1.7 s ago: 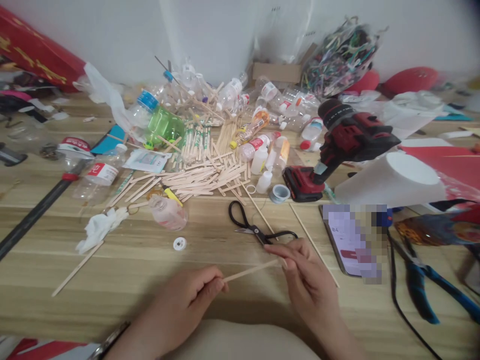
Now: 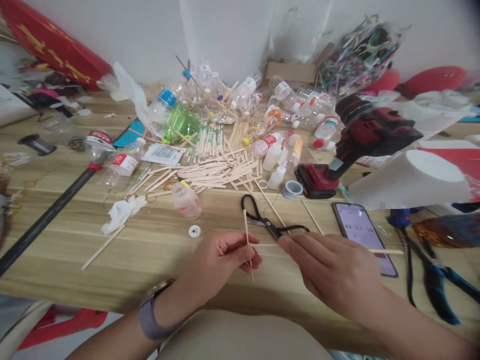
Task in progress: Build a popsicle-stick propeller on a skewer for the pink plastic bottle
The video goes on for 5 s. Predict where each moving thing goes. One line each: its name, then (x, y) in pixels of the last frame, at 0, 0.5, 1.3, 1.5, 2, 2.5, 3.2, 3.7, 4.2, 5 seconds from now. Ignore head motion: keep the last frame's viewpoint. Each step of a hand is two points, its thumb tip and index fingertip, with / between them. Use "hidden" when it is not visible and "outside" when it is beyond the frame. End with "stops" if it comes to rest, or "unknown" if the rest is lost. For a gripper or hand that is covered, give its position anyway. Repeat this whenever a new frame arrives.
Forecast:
skewer with popsicle-stick propeller: (293, 247) (290, 234) (286, 249) (286, 253) (283, 259) (274, 256) (271, 281) (257, 210) (239, 176) (214, 193)
pink plastic bottle: (187, 201) (187, 201) (187, 201) (187, 201) (187, 201) (187, 201) (187, 201) (187, 201) (187, 201) (170, 196)
left hand: (257, 248)/(261, 248) (254, 263)/(265, 258) (252, 247)/(247, 268) (250, 252)/(243, 278) (251, 258)/(243, 283) (236, 244)/(235, 242) (248, 220)/(238, 234) (231, 225)/(220, 252) (200, 229)/(192, 228) (186, 200)/(162, 185)
right hand: (305, 250)/(281, 245) (298, 232)/(280, 228) (300, 253)/(278, 247) (300, 257)/(279, 254) (303, 267)/(278, 266) (310, 264)/(296, 258) (307, 292)/(287, 286) (264, 225)/(264, 239) (232, 179)/(235, 176) (206, 203)/(209, 201)

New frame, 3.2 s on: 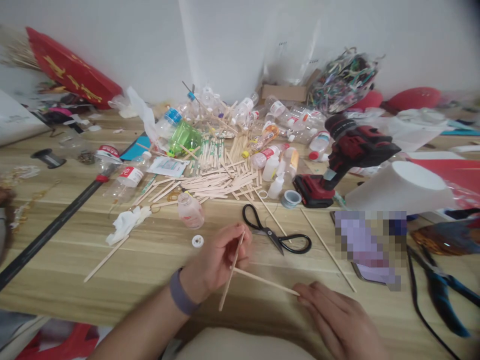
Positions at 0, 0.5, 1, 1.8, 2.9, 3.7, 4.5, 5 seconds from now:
skewer with popsicle-stick propeller: (274, 285) (258, 218) (240, 186) (216, 202) stops
pink plastic bottle: (191, 211) (191, 211) (191, 211) (175, 205) stops
black scissors: (275, 237) (275, 237) (275, 237) (275, 237) (275, 237) (275, 237) (286, 246) (286, 277)
flat popsicle stick: hidden hidden hidden hidden hidden hidden (198, 235) (216, 254)
plain bamboo skewer: (271, 216) (271, 216) (271, 216) (271, 216) (268, 199) (290, 275) (302, 241) (302, 241)
left hand: (250, 226)/(241, 241) (234, 232)/(224, 260) (204, 237)/(196, 235) (190, 209)/(168, 194) (232, 225)/(231, 227) unknown
right hand: (310, 299)/(290, 294) (265, 232)/(266, 247) (234, 189)/(236, 186) (209, 212)/(212, 211) (272, 209)/(275, 214) (300, 273)/(301, 273) (286, 252)/(287, 246) (282, 285)/(278, 287)

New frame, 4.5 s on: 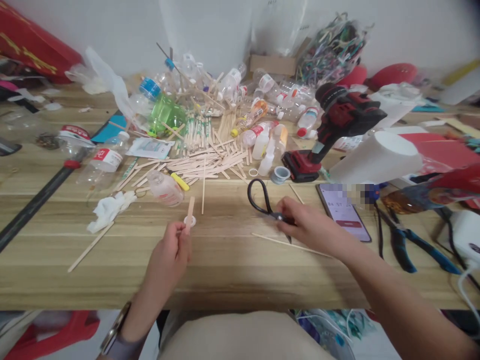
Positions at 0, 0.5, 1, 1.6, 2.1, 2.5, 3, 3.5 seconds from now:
black scissors: (277, 215) (283, 252) (283, 222) (275, 230) (278, 221) (260, 224) (256, 227) (255, 229)
flat popsicle stick: (190, 215) (210, 231) (234, 224) (244, 240) (245, 234) (243, 234) (239, 233) (238, 234)
left hand: (189, 229)/(187, 234) (207, 237)/(212, 249) (226, 230)/(224, 237) (230, 240)/(232, 241) (228, 231)/(233, 231) (230, 249)/(235, 247) (230, 255)/(237, 248) (229, 257)/(236, 246)
right hand: (276, 223)/(278, 218) (273, 251)/(270, 254) (275, 223)/(278, 231) (257, 234)/(262, 234) (266, 226)/(270, 231) (261, 230)/(262, 230) (257, 229)/(253, 227) (260, 229)/(253, 229)

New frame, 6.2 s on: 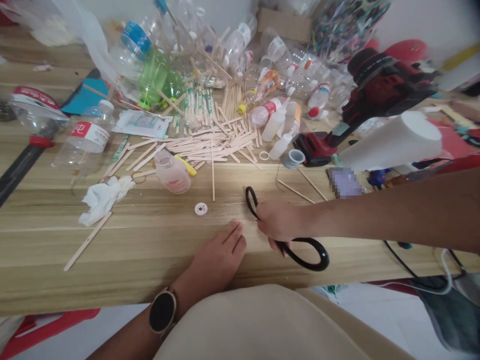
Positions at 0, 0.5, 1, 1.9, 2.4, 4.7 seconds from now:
black scissors: (281, 235) (255, 219) (267, 221) (269, 235) (288, 229) (266, 223)
flat popsicle stick: (247, 222) (246, 223) (251, 219) (264, 210) hidden (254, 197)
left hand: (240, 249)/(244, 239) (242, 249)/(244, 240) (246, 225)/(245, 225) (262, 236)/(261, 244) (252, 233)/(252, 238) (243, 230)/(251, 233)
right hand: (251, 239)/(251, 233) (264, 235)/(261, 228) (279, 224)/(268, 223) (278, 226)/(274, 233) (263, 220)/(267, 233) (263, 213)/(266, 224)

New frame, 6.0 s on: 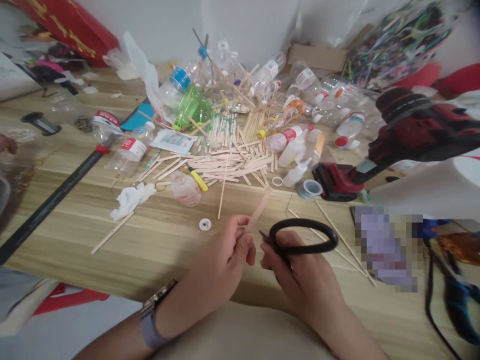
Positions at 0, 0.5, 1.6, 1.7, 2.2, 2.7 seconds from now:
black scissors: (289, 247) (279, 246) (280, 249) (280, 250) stops
flat popsicle stick: (253, 217) (256, 225) (258, 229) stops
left hand: (250, 232)/(255, 234) (250, 240)/(255, 254) (250, 247)/(260, 251) (250, 248)/(259, 251) (253, 250)/(261, 259) (252, 252)/(260, 258)
right hand: (268, 242)/(267, 251) (261, 242)/(262, 247) (265, 248)/(264, 248) (266, 249)/(265, 250) stops

